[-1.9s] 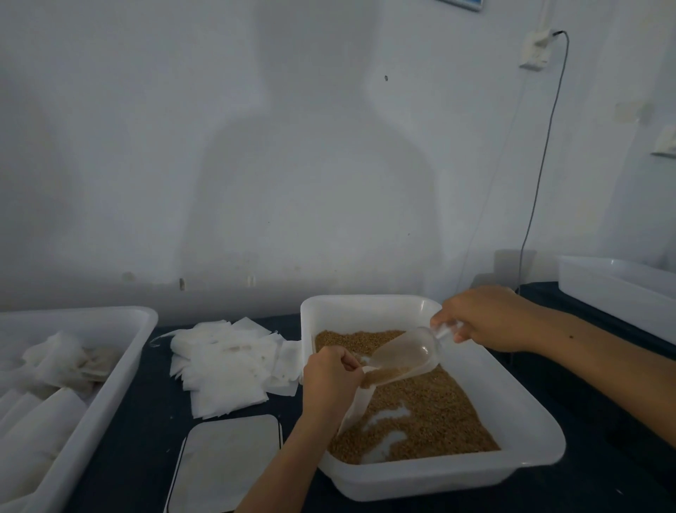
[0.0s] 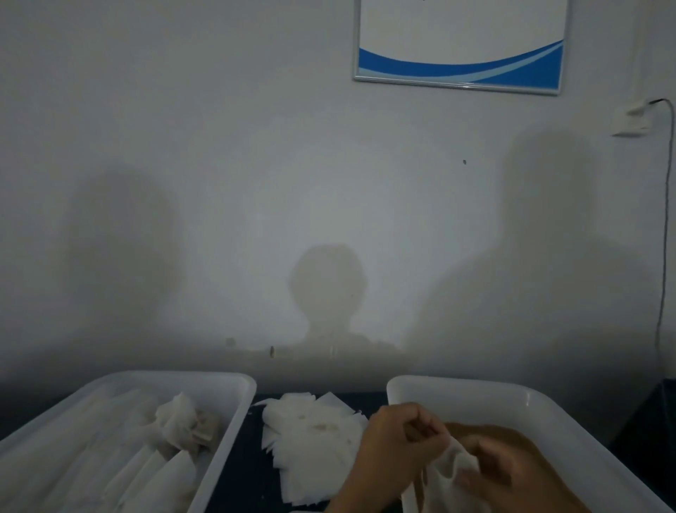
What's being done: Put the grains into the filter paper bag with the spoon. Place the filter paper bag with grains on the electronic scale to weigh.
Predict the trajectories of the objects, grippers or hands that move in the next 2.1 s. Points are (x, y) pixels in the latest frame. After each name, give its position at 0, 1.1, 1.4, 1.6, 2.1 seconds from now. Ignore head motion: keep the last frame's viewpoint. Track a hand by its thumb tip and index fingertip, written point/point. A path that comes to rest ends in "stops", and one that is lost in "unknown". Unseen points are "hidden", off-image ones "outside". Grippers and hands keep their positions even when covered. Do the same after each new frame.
white filter paper bag: (451, 483) outside outside outside outside
left hand: (445, 435)/(448, 437) outside/(303, 496) outside/(292, 500) outside/(283, 496) (269, 506)/(265, 498)
right hand: (436, 504)/(444, 477) (328, 500)/(325, 495) outside/(346, 484) (357, 510)/(357, 477) outside/(365, 476)

